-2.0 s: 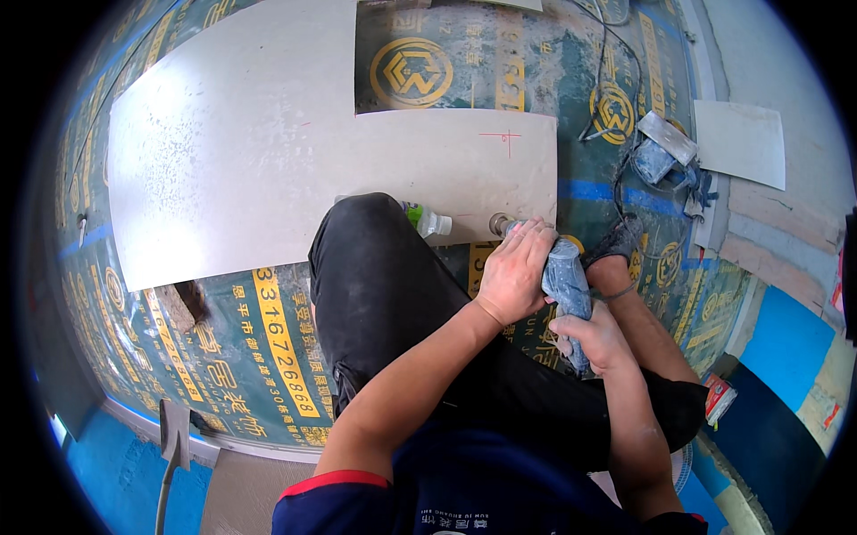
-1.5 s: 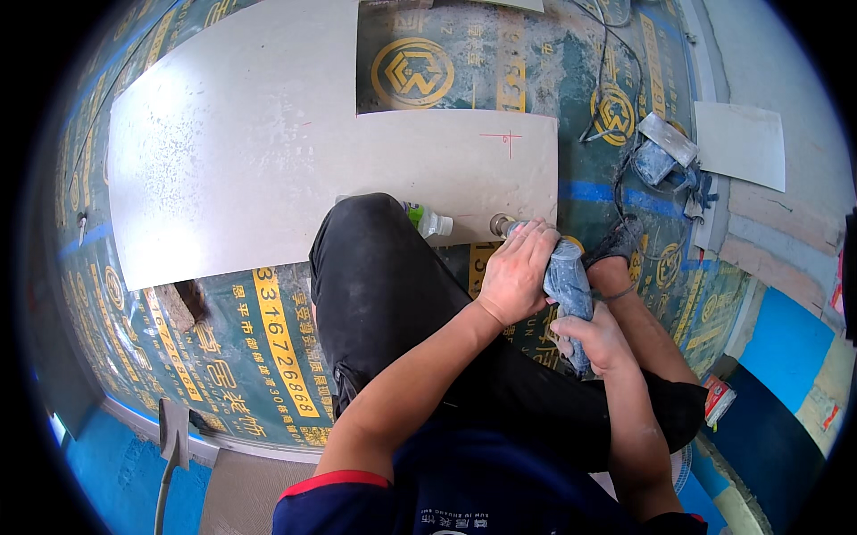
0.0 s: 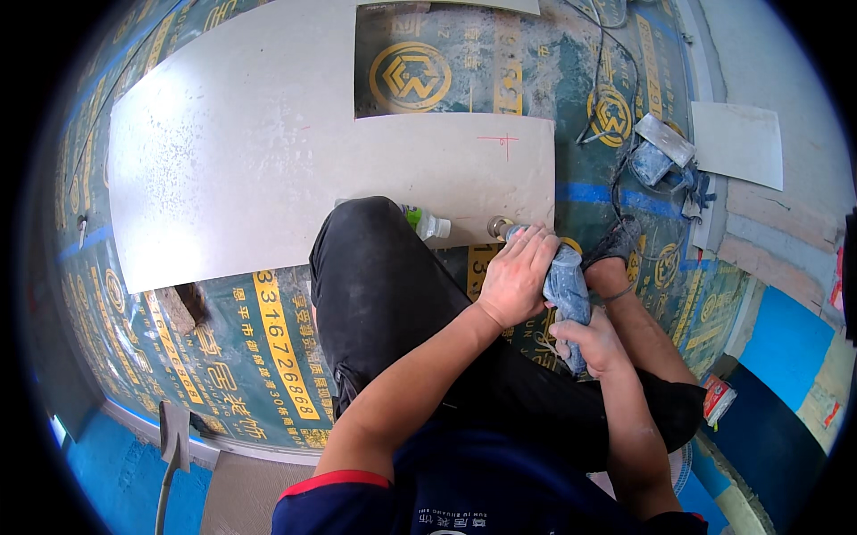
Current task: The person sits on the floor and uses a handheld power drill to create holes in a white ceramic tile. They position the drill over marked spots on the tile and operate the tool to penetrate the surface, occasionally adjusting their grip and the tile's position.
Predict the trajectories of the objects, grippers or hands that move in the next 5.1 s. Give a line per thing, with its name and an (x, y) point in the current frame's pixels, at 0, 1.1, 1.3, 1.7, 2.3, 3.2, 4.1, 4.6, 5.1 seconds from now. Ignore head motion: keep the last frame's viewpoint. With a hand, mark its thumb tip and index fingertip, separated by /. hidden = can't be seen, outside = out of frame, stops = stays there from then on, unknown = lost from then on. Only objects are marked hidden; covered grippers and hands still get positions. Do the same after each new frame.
right hand: (554, 327)/(547, 312) (551, 330)/(544, 314) (550, 330)/(543, 314) (549, 331)/(543, 316) (548, 331)/(545, 321) (547, 330)/(547, 328) stops

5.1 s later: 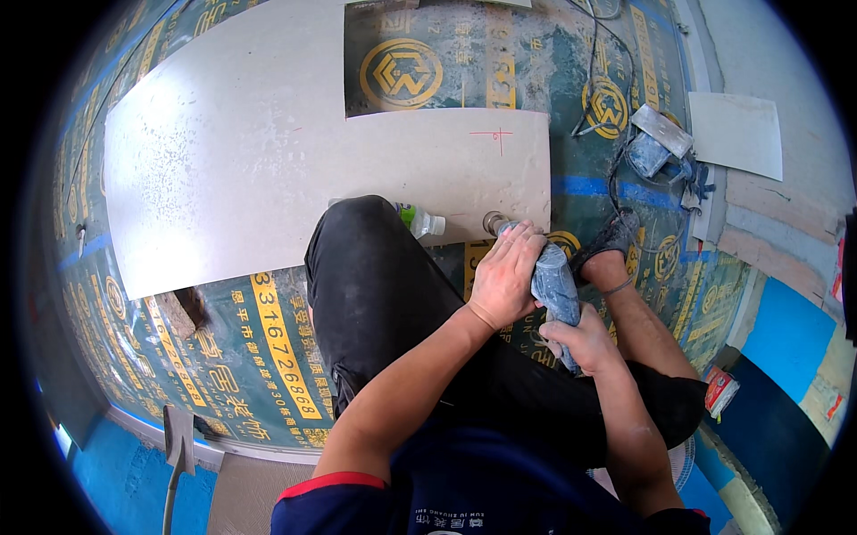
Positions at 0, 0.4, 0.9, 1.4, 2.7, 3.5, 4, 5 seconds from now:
right hand: (543, 328)/(545, 327) (542, 328)/(542, 322) (544, 327)/(546, 326) (544, 325)/(549, 325) (545, 321)/(552, 325) (550, 317)/(544, 303) stops

